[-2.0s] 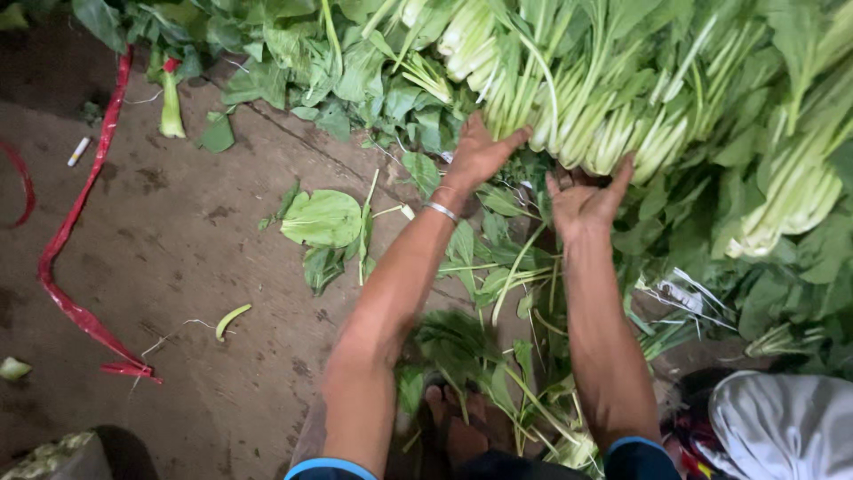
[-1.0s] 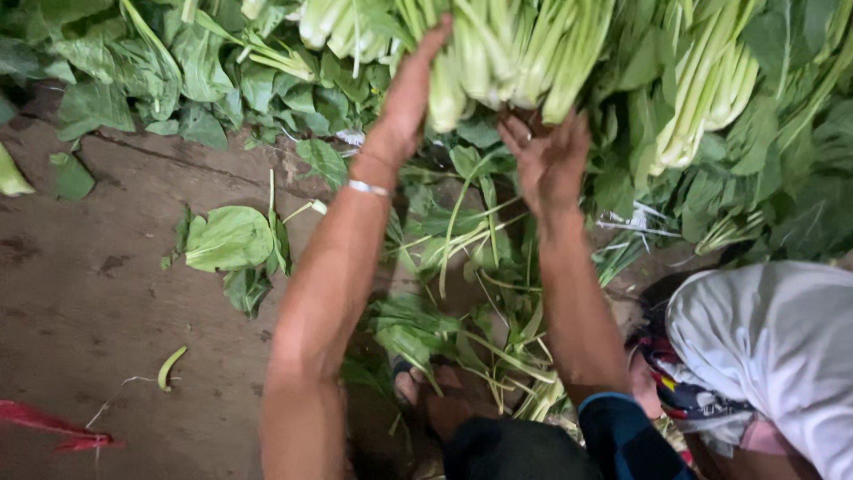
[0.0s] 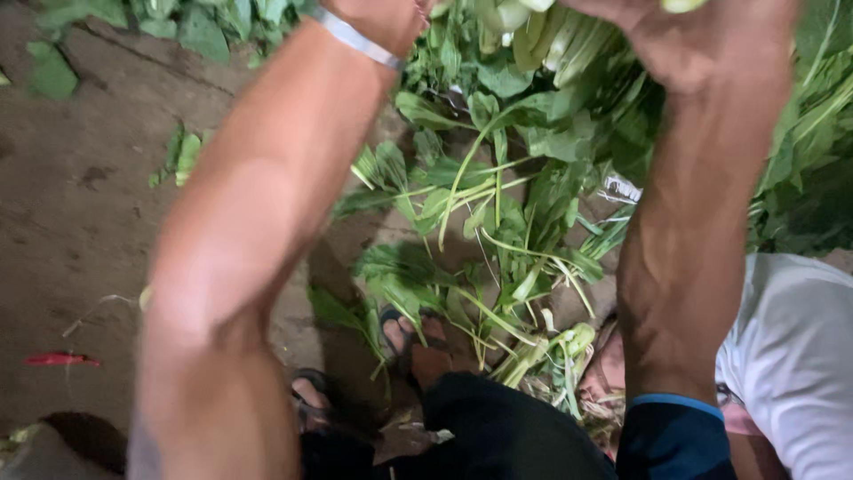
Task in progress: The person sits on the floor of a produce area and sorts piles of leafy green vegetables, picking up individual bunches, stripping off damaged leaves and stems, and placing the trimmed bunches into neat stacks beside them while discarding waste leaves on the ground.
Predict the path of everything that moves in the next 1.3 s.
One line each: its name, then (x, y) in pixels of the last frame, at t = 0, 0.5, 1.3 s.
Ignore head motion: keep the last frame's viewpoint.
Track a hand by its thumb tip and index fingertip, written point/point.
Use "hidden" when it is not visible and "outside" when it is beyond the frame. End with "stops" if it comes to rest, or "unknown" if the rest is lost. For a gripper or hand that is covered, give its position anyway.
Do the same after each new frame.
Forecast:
large bunch of leafy greens: (546, 19) (459, 186) (301, 192)
right hand: outside (561, 197)/(524, 136) (397, 201)/(397, 178)

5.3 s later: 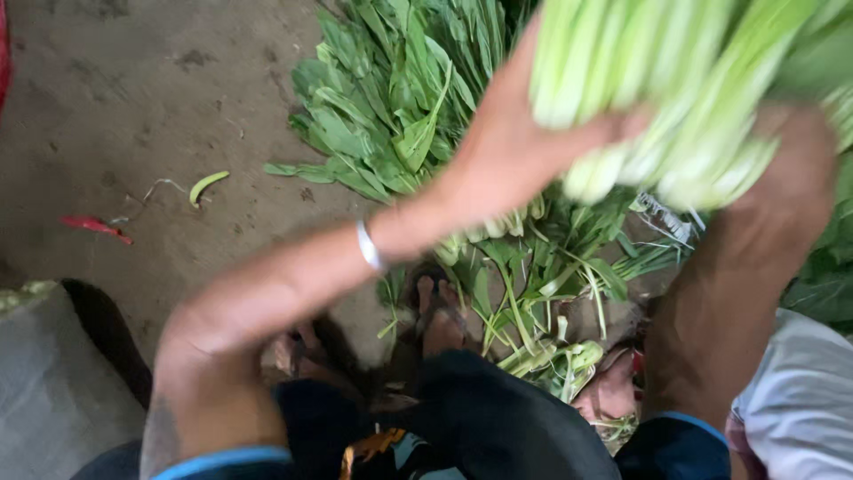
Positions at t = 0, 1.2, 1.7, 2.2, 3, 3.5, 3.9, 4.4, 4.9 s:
large bunch of long-stemmed leafy greens: (666, 87) (429, 155) (454, 168) stops
leafy green plant with thick pale base: hidden outside (601, 15) (578, 31) (662, 75) outside (760, 333) (696, 319) (746, 335)
thin leafy green stalk: hidden hidden hidden hidden hidden hidden (631, 232) (606, 256) (588, 274)
left hand: (626, 136)/(601, 16) (452, 253)/(427, 236) (425, 257)/(393, 252) (498, 75)/outside (580, 57)/(611, 29) unknown
right hand: (750, 155)/(742, 73) outside outside (610, 8)/outside (667, 123)/(703, 99) (798, 234)/(819, 194) (832, 373)/(852, 328) (753, 404)/(757, 350) (820, 427)/outside

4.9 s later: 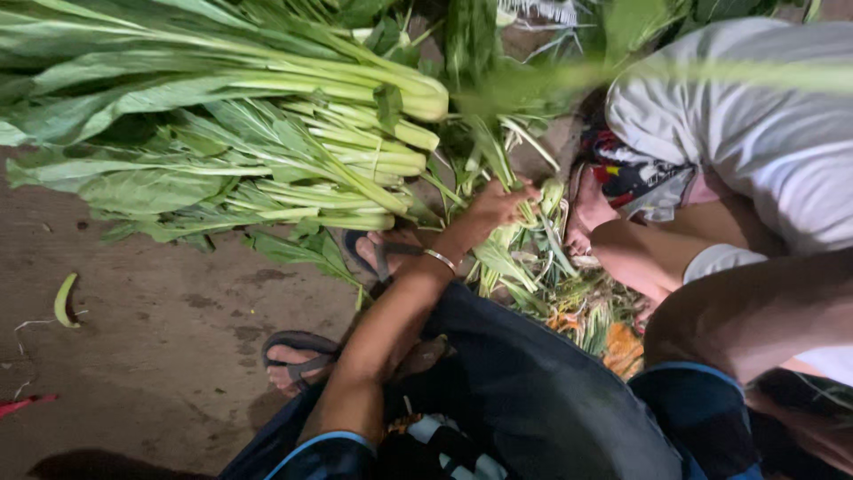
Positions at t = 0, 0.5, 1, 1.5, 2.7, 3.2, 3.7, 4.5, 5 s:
leafy green plant with thick pale base: (640, 73) (517, 37) (74, 203) (94, 209) (186, 207) (158, 217) (152, 245) (160, 232) (190, 226)
thin leafy green stalk: (480, 120) (476, 153) (55, 296) (91, 279) (192, 327) (147, 327) (132, 334) (118, 316) hidden
left hand: (533, 189)/(533, 185) (489, 157)/(512, 176) (177, 234)/(204, 116) (161, 229)/(163, 180) (277, 234)/(279, 238) (240, 230)/(267, 216) (214, 251)/(246, 215) (214, 253)/(247, 214) (242, 250)/(269, 220)
right hand: (752, 120)/(781, 69) (647, 10)/outside (258, 231)/(174, 189) (295, 215)/(274, 184) (291, 242)/(292, 211) (298, 274)/(283, 254) (268, 289)/(226, 256) (282, 278)/(293, 258) (499, 221)/(470, 167)

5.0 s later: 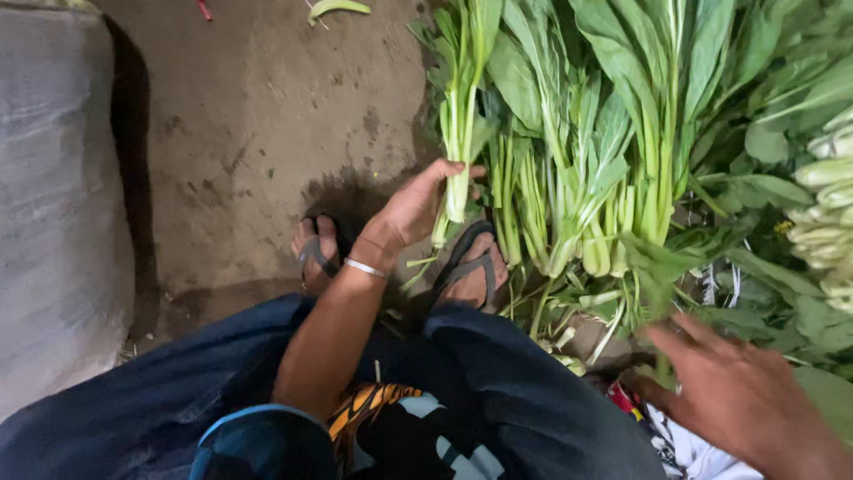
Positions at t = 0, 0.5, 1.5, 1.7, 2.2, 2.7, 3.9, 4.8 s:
leafy green plant with thick pale base: (460, 113) (437, 115) (422, 88) (425, 90) (365, 114) (426, 153) (413, 150) (324, 126)
left hand: (457, 165)/(481, 172) (443, 203)/(445, 166) (434, 164)/(391, 127) (435, 158)/(388, 121) (386, 148)/(380, 142) (435, 216)/(469, 184) (383, 160)/(409, 168) (319, 183)/(360, 151)
right hand: (622, 375)/(639, 328) (460, 165)/(448, 151) (446, 156)/(449, 135) (440, 155)/(440, 143) (552, 216)/(541, 221) (413, 282)/(483, 251) (383, 233)/(406, 209) (439, 255)/(460, 239)

